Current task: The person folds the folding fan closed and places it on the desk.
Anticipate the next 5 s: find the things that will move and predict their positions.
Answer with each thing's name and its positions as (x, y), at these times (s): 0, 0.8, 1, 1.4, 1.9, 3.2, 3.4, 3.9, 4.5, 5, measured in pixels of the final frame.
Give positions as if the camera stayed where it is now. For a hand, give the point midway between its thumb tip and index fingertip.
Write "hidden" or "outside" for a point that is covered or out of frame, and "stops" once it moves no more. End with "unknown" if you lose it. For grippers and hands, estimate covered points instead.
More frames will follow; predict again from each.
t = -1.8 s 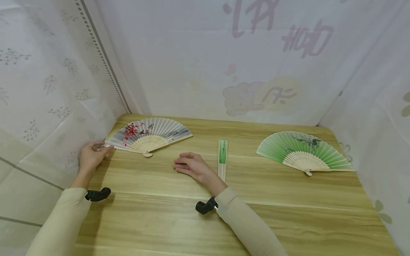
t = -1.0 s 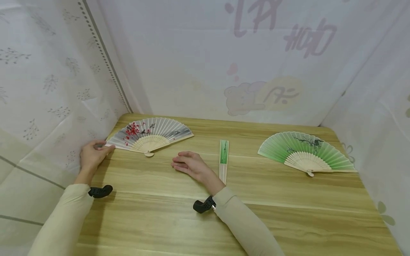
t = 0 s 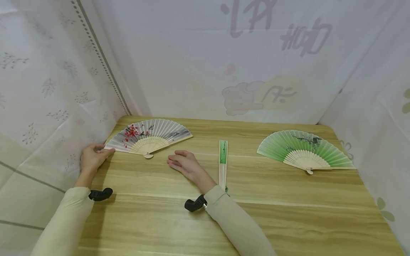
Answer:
white folding fan with red blossoms: (149, 137) (149, 136) (149, 136) (149, 137) (149, 136) (149, 137) (148, 137) (150, 136) (155, 128) (171, 125)
left hand: (101, 148) (101, 148) (101, 148) (102, 148) (102, 147) (103, 147) (103, 148) (103, 149) (108, 144) (119, 135)
right hand: (167, 155) (161, 152) (160, 151) (157, 149) (156, 148) (154, 147) (155, 148) (156, 149) (162, 142) (179, 142)

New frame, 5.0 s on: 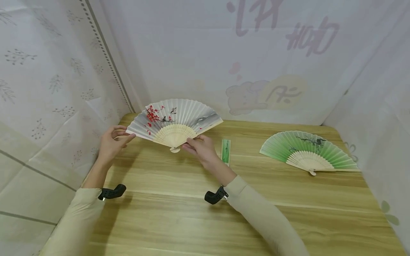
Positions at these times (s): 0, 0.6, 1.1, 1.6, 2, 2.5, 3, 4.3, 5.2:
white folding fan with red blossoms: (175, 123) (203, 119) (218, 121) (224, 124) (226, 123) (229, 124) (229, 128) (226, 132) (224, 135)
left hand: (124, 132) (147, 126) (164, 126) (170, 128) (172, 127) (178, 124) (180, 125) (187, 123) (192, 122)
right hand: (182, 140) (212, 141) (227, 142) (235, 145) (239, 144) (241, 144) (240, 146) (233, 149) (229, 150)

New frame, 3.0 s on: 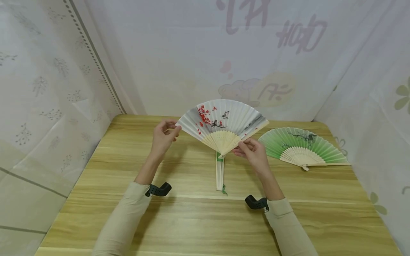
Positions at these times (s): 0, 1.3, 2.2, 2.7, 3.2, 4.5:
white folding fan with red blossoms: (222, 127) (220, 131) (218, 135) (218, 135) (217, 137) (216, 139)
left hand: (173, 125) (180, 123) (185, 122) (189, 121) (191, 121) (197, 118)
right hand: (234, 144) (227, 148) (223, 149) (222, 149) (219, 150) (216, 150)

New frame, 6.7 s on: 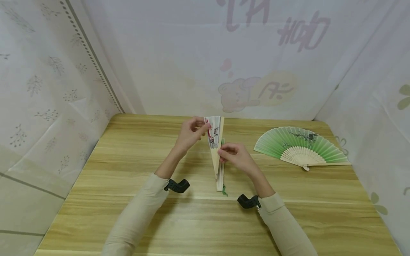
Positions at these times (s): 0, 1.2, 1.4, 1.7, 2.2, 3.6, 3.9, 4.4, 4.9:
white folding fan with red blossoms: (215, 144) (215, 146) (216, 147) (216, 147) (215, 147) (216, 147) (213, 148) (207, 150) (200, 152)
left hand: (203, 124) (205, 127) (207, 129) (206, 132) (206, 131) (208, 149) (205, 149) (199, 151) (191, 153)
right hand: (213, 153) (212, 155) (212, 155) (213, 156) (212, 155) (213, 151) (210, 151) (204, 153) (197, 154)

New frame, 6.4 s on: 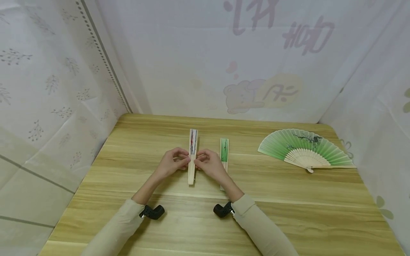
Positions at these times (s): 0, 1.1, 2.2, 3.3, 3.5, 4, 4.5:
left hand: (183, 158) (180, 161) (181, 160) (196, 154) (197, 153) (206, 152) (219, 151)
right hand: (190, 159) (185, 163) (186, 162) (217, 154) (222, 155) (237, 153) (251, 155)

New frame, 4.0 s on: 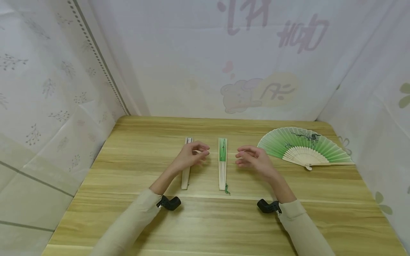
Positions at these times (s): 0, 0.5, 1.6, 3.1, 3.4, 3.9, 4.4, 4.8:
left hand: (203, 152) (217, 151) (246, 152) (254, 151) stops
right hand: (235, 152) (249, 154) (279, 159) (319, 169) (322, 171) (319, 170) (319, 169) (317, 167)

